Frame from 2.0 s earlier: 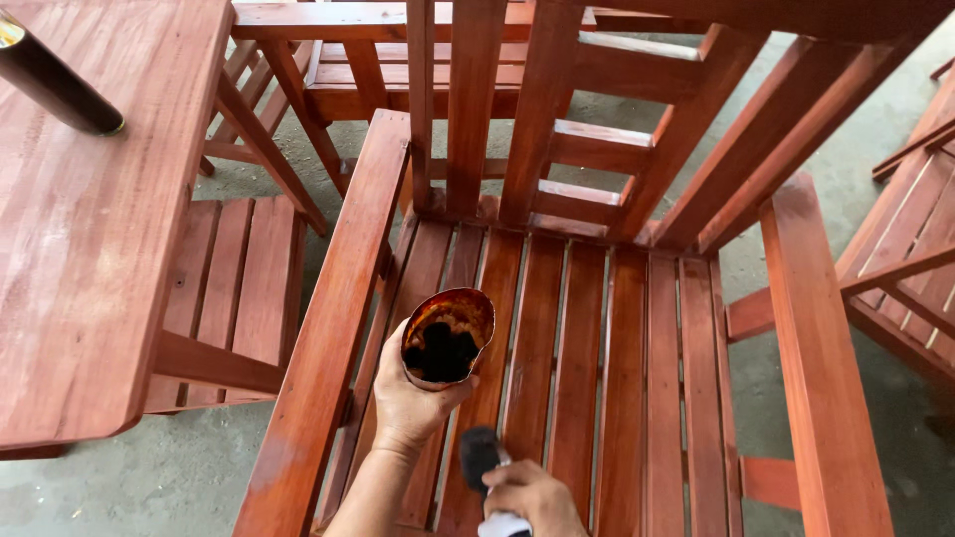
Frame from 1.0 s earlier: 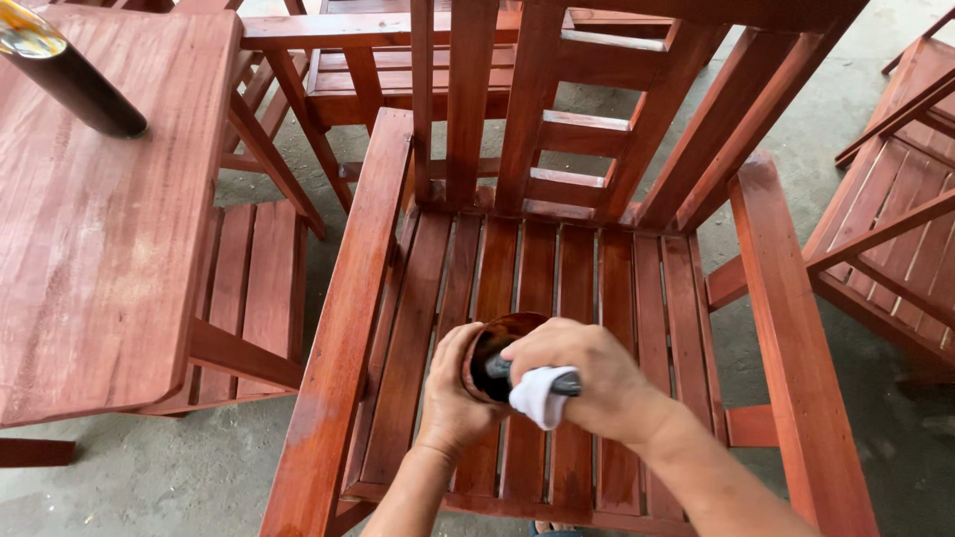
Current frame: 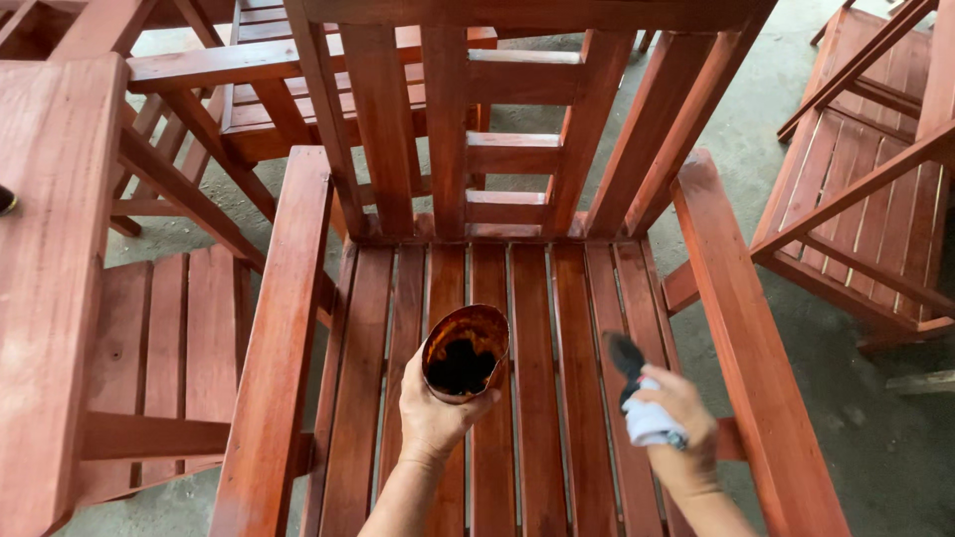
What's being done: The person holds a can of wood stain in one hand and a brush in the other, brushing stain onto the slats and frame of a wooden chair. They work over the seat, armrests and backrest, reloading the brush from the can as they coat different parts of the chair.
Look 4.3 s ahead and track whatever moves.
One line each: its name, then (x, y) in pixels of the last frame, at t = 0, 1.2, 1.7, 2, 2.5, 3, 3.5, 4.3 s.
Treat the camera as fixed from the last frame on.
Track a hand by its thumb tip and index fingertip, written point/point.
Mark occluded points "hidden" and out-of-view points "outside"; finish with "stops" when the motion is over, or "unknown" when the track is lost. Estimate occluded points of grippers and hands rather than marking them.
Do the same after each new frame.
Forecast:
cut plastic cup of wood stain: (466, 355) (505, 322) (536, 356) (567, 361) (554, 374) (518, 356) (493, 326) (523, 327)
black brush with white cloth around handle: (642, 395) (619, 309) (639, 460) outside outside (650, 408) (632, 264) (654, 340)
left hand: (496, 390)/(446, 338) (533, 356)/(480, 304) (560, 398)/(514, 336) (589, 405)/(543, 334) (580, 417)/(532, 346) (543, 397)/(495, 332) (524, 353)/(470, 305) (552, 363)/(499, 304)
right hand: (641, 407)/(640, 397) (616, 312)/(617, 302) (637, 476)/(637, 466) outside outside (651, 395)/(645, 389) (639, 254)/(637, 248) (649, 342)/(657, 336)

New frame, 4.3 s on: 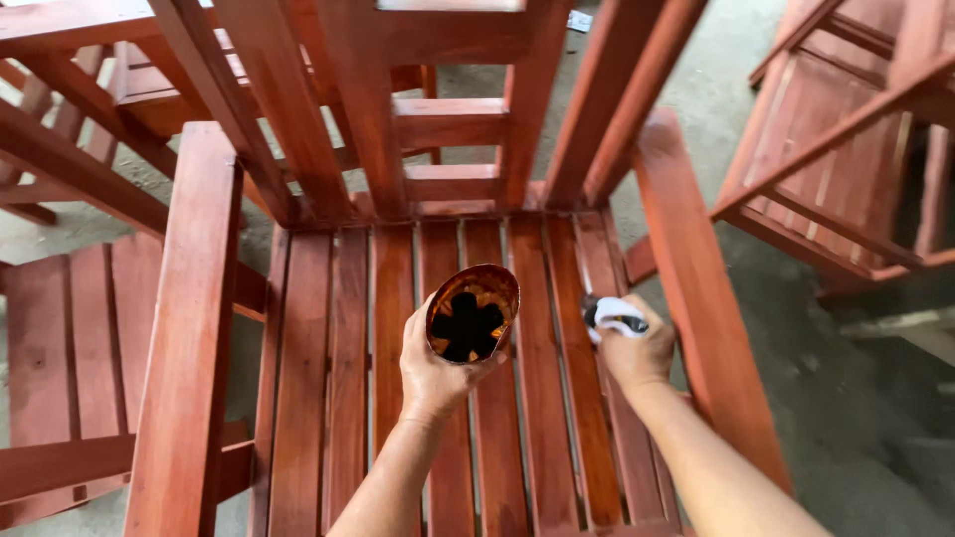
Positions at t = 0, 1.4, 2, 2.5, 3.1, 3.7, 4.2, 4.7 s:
cut plastic cup of wood stain: (472, 316) (530, 367) (464, 324) (439, 298) (487, 323) (505, 371) (487, 358) (452, 320)
black brush with white cloth around handle: (612, 316) (610, 530) (589, 336) (568, 210) (587, 344) outside (585, 520) (556, 307)
left hand: (503, 353)/(445, 292) (553, 412)/(498, 334) (494, 361)/(440, 300) (471, 322)/(411, 274) (517, 359)/(459, 300) (536, 418)/(480, 345) (520, 402)/(461, 332) (482, 359)/(424, 300)
right hand: (606, 319)/(614, 313) (607, 533)/(615, 506) (581, 337)/(594, 312) (557, 215)/(570, 199) (578, 348)/(587, 343) outside (588, 523)/(579, 516) (554, 303)/(547, 304)

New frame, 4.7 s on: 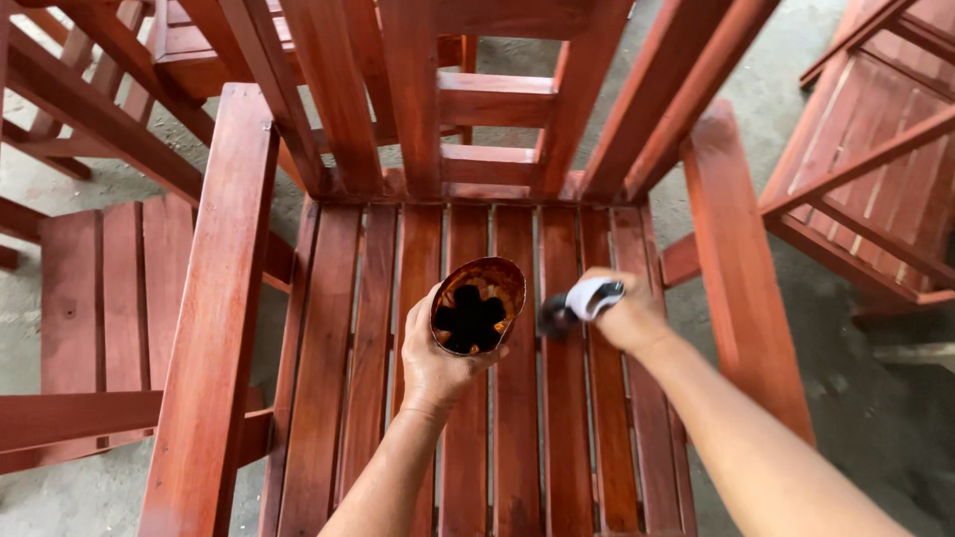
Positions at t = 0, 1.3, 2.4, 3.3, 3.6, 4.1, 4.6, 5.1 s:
cut plastic cup of wood stain: (477, 307) (512, 339) (516, 355) (469, 297) (462, 287) (472, 279) (509, 297) (552, 333)
black brush with white cloth around handle: (583, 303) (600, 457) outside (612, 264) (611, 227) (614, 234) (631, 350) (638, 497)
left hand: (505, 349)/(450, 284) (537, 381)/(487, 310) (546, 402)/(487, 324) (497, 332)/(440, 269) (496, 318)/(435, 263) (502, 311)/(442, 253) (536, 339)/(484, 271) (573, 381)/(529, 297)
right hand: (582, 298)/(575, 299) (599, 469)/(598, 452) outside/(640, 536) (620, 258)/(608, 245) (606, 220)/(604, 213) (616, 236)/(612, 224) (619, 358)/(623, 350) (628, 505)/(629, 498)

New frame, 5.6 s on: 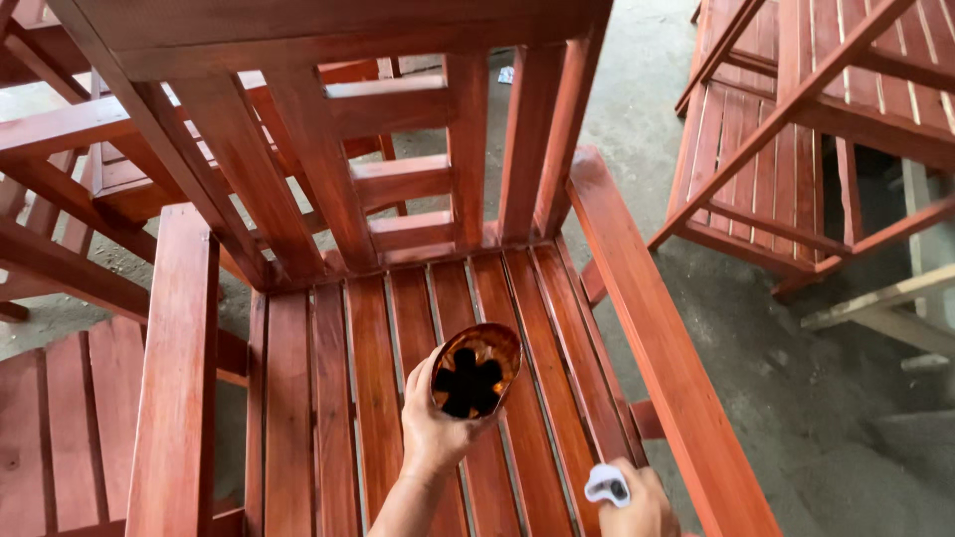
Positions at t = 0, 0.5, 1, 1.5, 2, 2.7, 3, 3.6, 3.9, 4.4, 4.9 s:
cut plastic cup of wood stain: (475, 373) (444, 343) (423, 337) (431, 335) (417, 336) (412, 340) (420, 338) (444, 341) (473, 346) (519, 380) (524, 410)
black brush with white cloth around handle: (607, 485) (562, 319) (536, 280) (515, 288) (554, 279) (505, 289) (544, 279) (565, 320) (581, 385) (602, 483) (627, 468)
left hand: (502, 409)/(450, 345) (473, 365)/(417, 321) (455, 363)/(393, 316) (462, 359)/(404, 319) (448, 356)/(385, 315) (441, 362)/(383, 319) (450, 360)/(392, 317) (473, 370)/(417, 320) (499, 380)/(447, 322) (539, 419)/(490, 349) (539, 447)/(495, 375)
right hand: (606, 495)/(605, 476) (563, 327)/(558, 315) (534, 282)/(530, 274) (506, 295)/(509, 290) (545, 281)/(547, 276) (501, 294)/(500, 290) (545, 280)/(542, 276) (559, 324)/(559, 317) (577, 395)/(573, 385) (605, 487)/(595, 473) (616, 489)/(613, 477)

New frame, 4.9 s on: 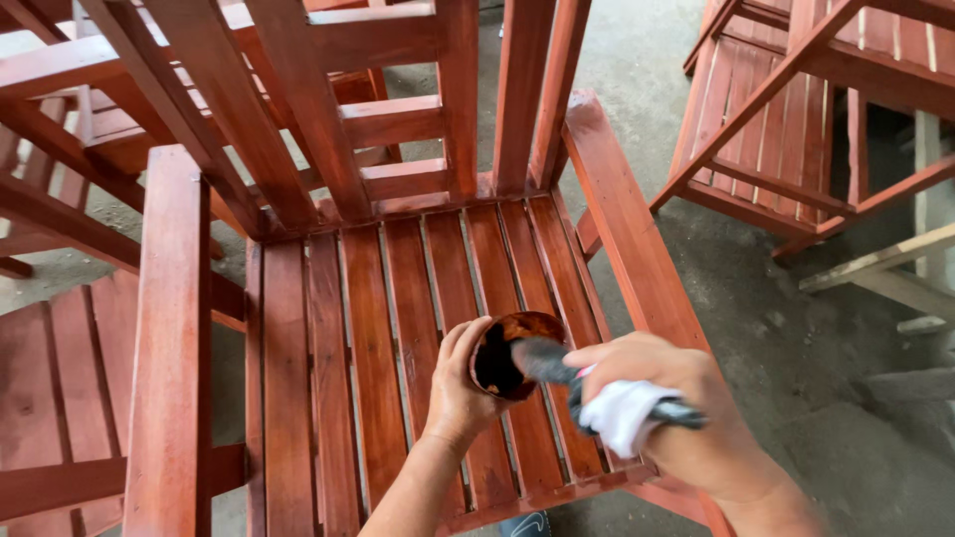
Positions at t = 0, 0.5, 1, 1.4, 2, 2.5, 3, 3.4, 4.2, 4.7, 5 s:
cut plastic cup of wood stain: (515, 352) (505, 350) (503, 324) (475, 326) (446, 297) (442, 310) (450, 328) (492, 330) (506, 344) (476, 324) (448, 306)
black brush with white cloth around handle: (609, 394) (539, 390) (610, 344) (594, 386) (547, 249) (556, 262) (583, 339) (598, 404) (621, 500) (587, 373) (558, 293)
left hand: (529, 388)/(487, 319) (519, 393)/(483, 327) (521, 366)/(483, 297) (493, 365)/(447, 297) (470, 331)/(421, 271) (465, 345)/(415, 286) (472, 370)/(428, 304) (511, 377)/(464, 302) (525, 395)/(479, 315) (496, 366)/(447, 300) (474, 345)/(424, 281)
right hand: (597, 413)/(594, 401) (529, 405)/(528, 390) (591, 352)/(610, 339) (586, 395)/(585, 380) (544, 255)/(539, 251) (552, 271)/(549, 263) (577, 355)/(578, 343) (591, 423)/(592, 407) (612, 520)/(610, 506) (595, 370)/(581, 356) (566, 287)/(554, 276)

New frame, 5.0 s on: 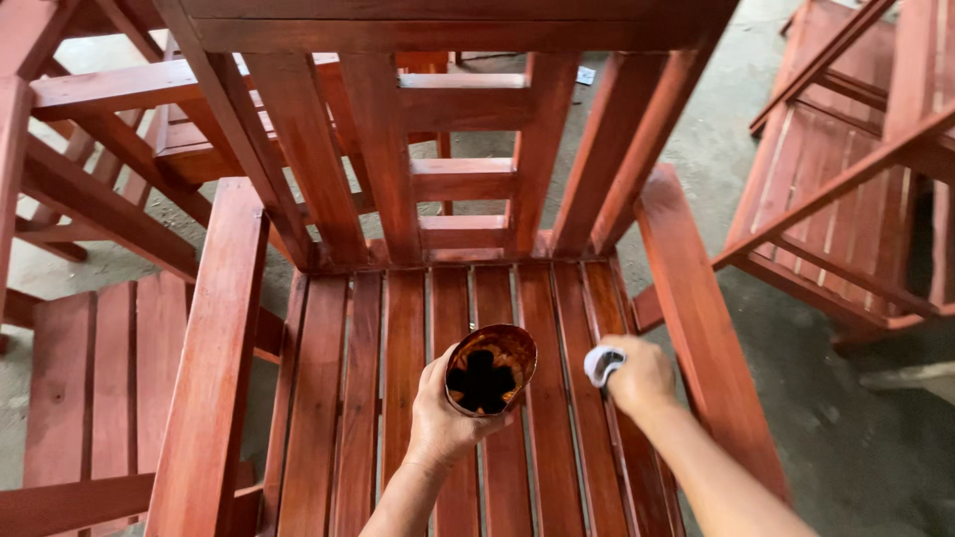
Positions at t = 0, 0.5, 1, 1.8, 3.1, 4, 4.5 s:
cut plastic cup of wood stain: (489, 371) (470, 358) (469, 354) (531, 389) (512, 399) (523, 337) (459, 298)
black brush with white cloth around handle: (603, 365) (603, 269) (604, 293) (642, 529) (615, 524) (779, 449) (579, 347)
left hand: (512, 419)/(468, 340) (492, 398)/(442, 333) (500, 392)/(444, 334) (555, 437)/(506, 356) (540, 457)/(480, 359) (575, 407)/(470, 304) (526, 351)/(414, 265)
right hand: (612, 361)/(601, 346) (596, 264)/(601, 260) (595, 295)/(605, 284) (635, 527)/(642, 528) (625, 532)/(621, 489) (773, 500)/(766, 497) (579, 363)/(546, 357)

